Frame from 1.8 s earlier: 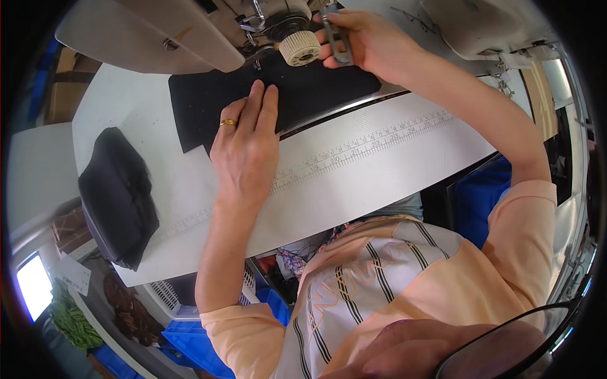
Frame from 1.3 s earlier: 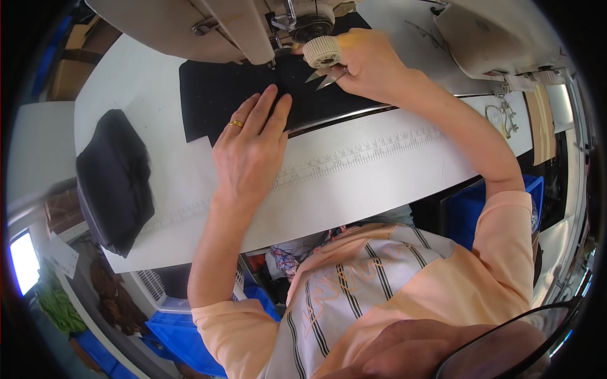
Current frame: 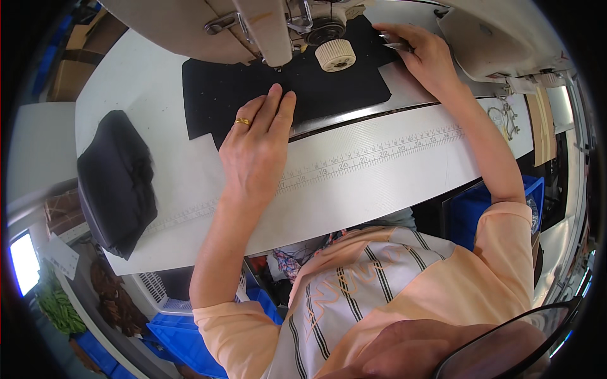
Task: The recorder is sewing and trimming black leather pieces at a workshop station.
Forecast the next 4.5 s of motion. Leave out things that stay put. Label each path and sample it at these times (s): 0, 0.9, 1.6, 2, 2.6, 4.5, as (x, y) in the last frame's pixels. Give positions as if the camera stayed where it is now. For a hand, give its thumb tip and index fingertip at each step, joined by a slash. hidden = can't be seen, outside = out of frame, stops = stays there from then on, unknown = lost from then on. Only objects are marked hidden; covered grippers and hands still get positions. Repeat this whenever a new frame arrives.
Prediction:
metal thread snips: (400, 45) (400, 36) (396, 33) (413, 35) (411, 26) (391, 80)
black perforated leather piece: (287, 83) (286, 79) (285, 75) (286, 70) (268, 195) (264, 198)
left hand: (277, 125)/(289, 94) (277, 119)/(288, 88) (273, 118)/(288, 87) (274, 112)/(284, 82) (271, 259)/(268, 246) (282, 276)/(273, 259)
right hand: (398, 44)/(377, 26) (392, 36)/(379, 20) (400, 37)/(380, 20) (403, 33)/(391, 19) (396, 25)/(404, 14) (377, 88)/(381, 77)

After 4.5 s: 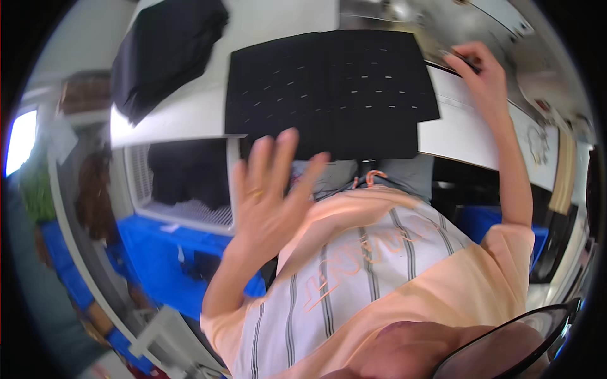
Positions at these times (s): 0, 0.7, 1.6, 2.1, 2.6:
metal thread snips: (465, 61) (471, 45) (479, 59) (481, 62) (447, 105)
black perforated leather piece: (328, 95) (201, 270) hidden hidden hidden
black perforated leather piece: (166, 52) (166, 52) (166, 40) (162, 35) (319, 112)
left hand: (305, 187)/(309, 160) (225, 274)/(217, 261) (166, 67)/(166, 63) (143, 60)/(149, 58) (348, 170)/(360, 141)
right hand: (452, 61)/(457, 56) (457, 43)/(457, 37) (467, 54)/(468, 49) (466, 55)/(469, 49) (433, 89)/(417, 69)

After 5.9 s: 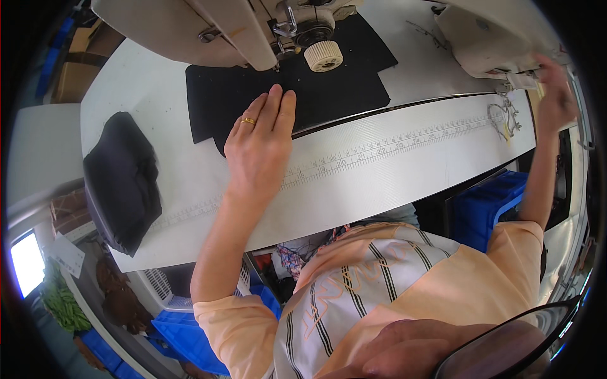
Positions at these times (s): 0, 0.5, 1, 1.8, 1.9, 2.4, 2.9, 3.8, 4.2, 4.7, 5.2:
metal thread snips: hidden (432, 58) (433, 54) (442, 52) (427, 72) (301, 177) (283, 183) (380, 80) (391, 59) (394, 49) (395, 72)
black perforated leather piece: (287, 85) (286, 81) (285, 75) (259, 194) (257, 197) (257, 197) (257, 195) (261, 191) (161, 333) (251, 326) hidden
left hand: (278, 119)/(286, 93) (278, 115)/(285, 89) (274, 108)/(282, 82) (273, 262)/(261, 237) (258, 241)/(243, 223) (252, 193)/(246, 188) (254, 192)/(245, 178) (286, 264)/(284, 242) (181, 367)/(174, 361) (264, 325)/(255, 318) (126, 211)/(121, 205)

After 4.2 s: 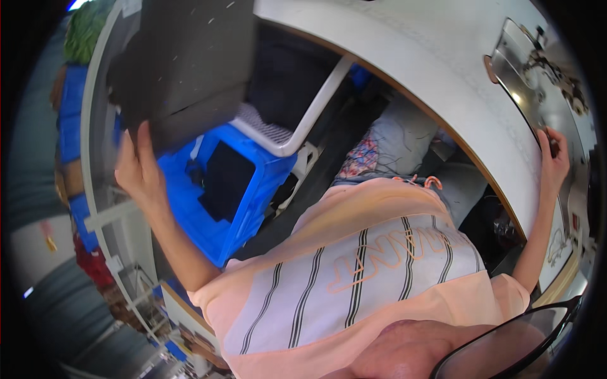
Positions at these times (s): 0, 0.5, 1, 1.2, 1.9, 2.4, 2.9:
metal thread snips: (551, 144) (553, 143) (548, 150) (549, 152) (546, 146) (470, 43) outside
black perforated leather piece: (185, 71) (234, 177) hidden hidden hidden hidden hidden
left hand: (151, 127)/(152, 113) (246, 187)/(244, 173) outside outside outside outside outside
right hand: (542, 132)/(546, 127) (544, 132)/(548, 127) (538, 137)/(545, 135) (538, 139)/(544, 136) (535, 137)/(542, 134) (454, 38)/(454, 25) outside

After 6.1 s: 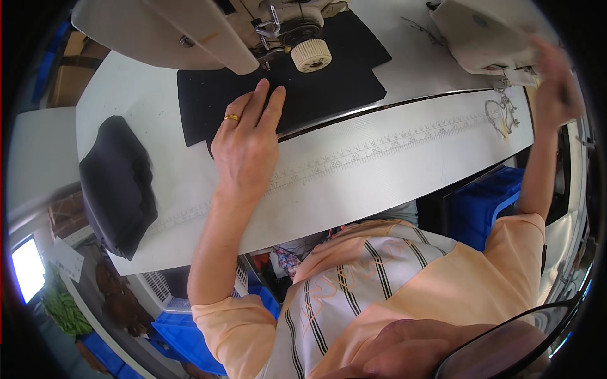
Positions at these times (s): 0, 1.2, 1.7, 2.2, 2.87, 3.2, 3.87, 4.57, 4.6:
metal thread snips: (564, 93) (378, 49) (423, 43) (422, 43) (428, 36) (429, 72) (282, 179) (391, 80) (396, 74)
black perforated leather piece: (282, 83) (279, 82) (278, 76) (278, 72) (257, 189) (260, 194) (261, 191) (265, 184) (265, 184)
left hand: (265, 117)/(277, 91) (266, 122)/(279, 90) (266, 113)/(275, 86) (264, 115)/(278, 83) (272, 247)/(269, 223) (246, 209)/(236, 199) (248, 186)/(241, 173) (257, 282)/(252, 269) (264, 282)/(260, 267)
right hand: (482, 54)/(479, 36) (362, 40)/(351, 28) (414, 40)/(404, 26) (412, 40)/(403, 25) (412, 32)/(407, 19) (400, 74)/(401, 49) (281, 192)/(282, 173) (359, 94)/(367, 74) (365, 85)/(372, 66)

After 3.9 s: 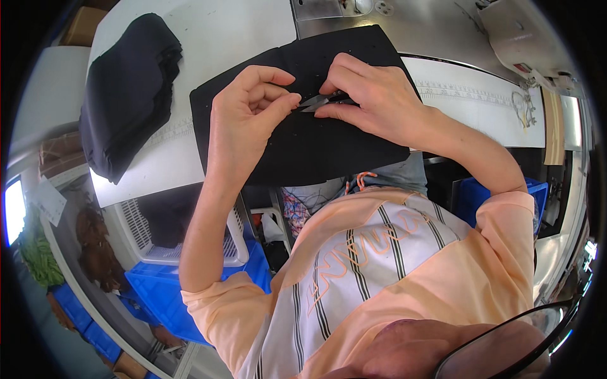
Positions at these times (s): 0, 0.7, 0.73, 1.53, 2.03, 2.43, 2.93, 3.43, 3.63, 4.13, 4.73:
metal thread snips: (329, 99) (444, 43) (447, 41) (424, 77) (405, 104) (401, 106) (400, 105) (371, 118) (362, 119) (356, 119) (366, 122)
black perforated leather piece: (300, 110) (303, 108) (303, 108) (267, 138) (329, 113) stops
left hand: (293, 96)/(286, 82) (266, 222)/(265, 203) (275, 222)/(276, 200) (265, 200)/(244, 183) (331, 173)/(334, 160) (322, 143)/(328, 111) (325, 148)/(327, 136) (320, 133)/(327, 121) (320, 136)/(328, 124) (322, 127)/(327, 127) (315, 153)/(319, 144)
right hand: (324, 113)/(332, 92) (415, 45)/(422, 34) (420, 41)/(427, 30) (452, 36)/(453, 26) (393, 118)/(400, 92) (391, 120)/(400, 96) (389, 119)/(399, 95) (367, 131)/(376, 110) (360, 130)/(370, 112) (354, 130)/(367, 112) (362, 132)/(373, 115)

